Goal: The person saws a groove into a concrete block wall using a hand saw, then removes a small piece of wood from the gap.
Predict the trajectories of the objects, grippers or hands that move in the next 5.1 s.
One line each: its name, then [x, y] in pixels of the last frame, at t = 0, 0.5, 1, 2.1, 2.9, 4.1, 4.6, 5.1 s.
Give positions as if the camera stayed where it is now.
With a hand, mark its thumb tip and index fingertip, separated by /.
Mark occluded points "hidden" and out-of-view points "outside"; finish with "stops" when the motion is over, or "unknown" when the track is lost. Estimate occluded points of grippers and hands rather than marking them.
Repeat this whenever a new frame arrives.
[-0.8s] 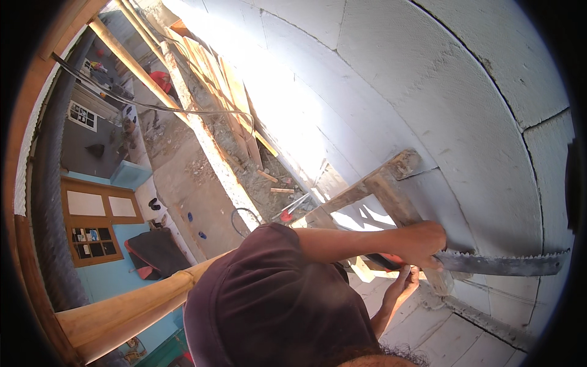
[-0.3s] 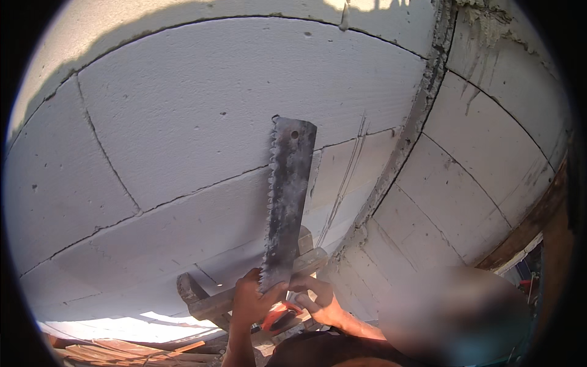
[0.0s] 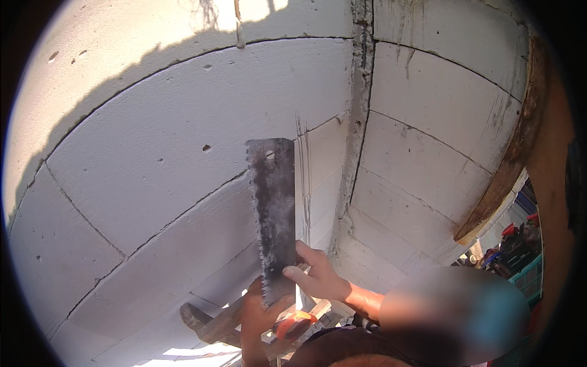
hand saw with orange handle: [278, 243] [353, 187] [343, 158] [327, 144] [329, 134] [330, 126] [330, 225] [331, 128]
left hand: [292, 295]/[285, 284] [339, 292]/[323, 283] [367, 273]/[354, 259] [363, 231]/[354, 241] [362, 219]/[361, 233] [366, 216]/[367, 232] [358, 274]/[355, 287] [366, 213]/[366, 233]
right hand: [285, 269]/[283, 250] [351, 179]/[350, 171] [341, 140]/[346, 128] [327, 120]/[330, 109] [321, 58]/[324, 52] [321, 38]/[327, 41] [321, 171]/[324, 168] [321, 22]/[327, 31]

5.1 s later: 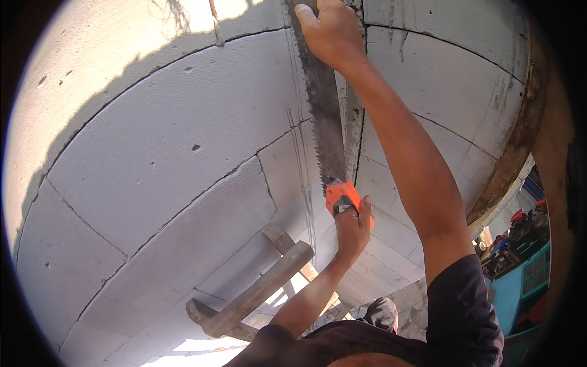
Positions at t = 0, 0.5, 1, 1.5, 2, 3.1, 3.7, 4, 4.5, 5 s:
hand saw with orange handle: [326, 115] [332, 213] [326, 115] [334, 203] [321, 58] [321, 80] [332, 97] [312, 42] [332, 213] [321, 32]
left hand: [368, 200]/[368, 220] [358, 270]/[356, 281] [359, 209]/[359, 225] [364, 264]/[363, 275] [369, 157]/[371, 182] [365, 181]/[366, 202] [368, 205]/[368, 222] [363, 145]/[366, 172] [363, 270]/[362, 282] [372, 138]/[375, 170]
right hand: [307, 9]/[315, 17] [324, 164]/[327, 160] [309, 30]/[316, 34] [328, 152]/[330, 150] outside outside [315, 7]/[319, 13] outside [323, 163]/[326, 159] outside

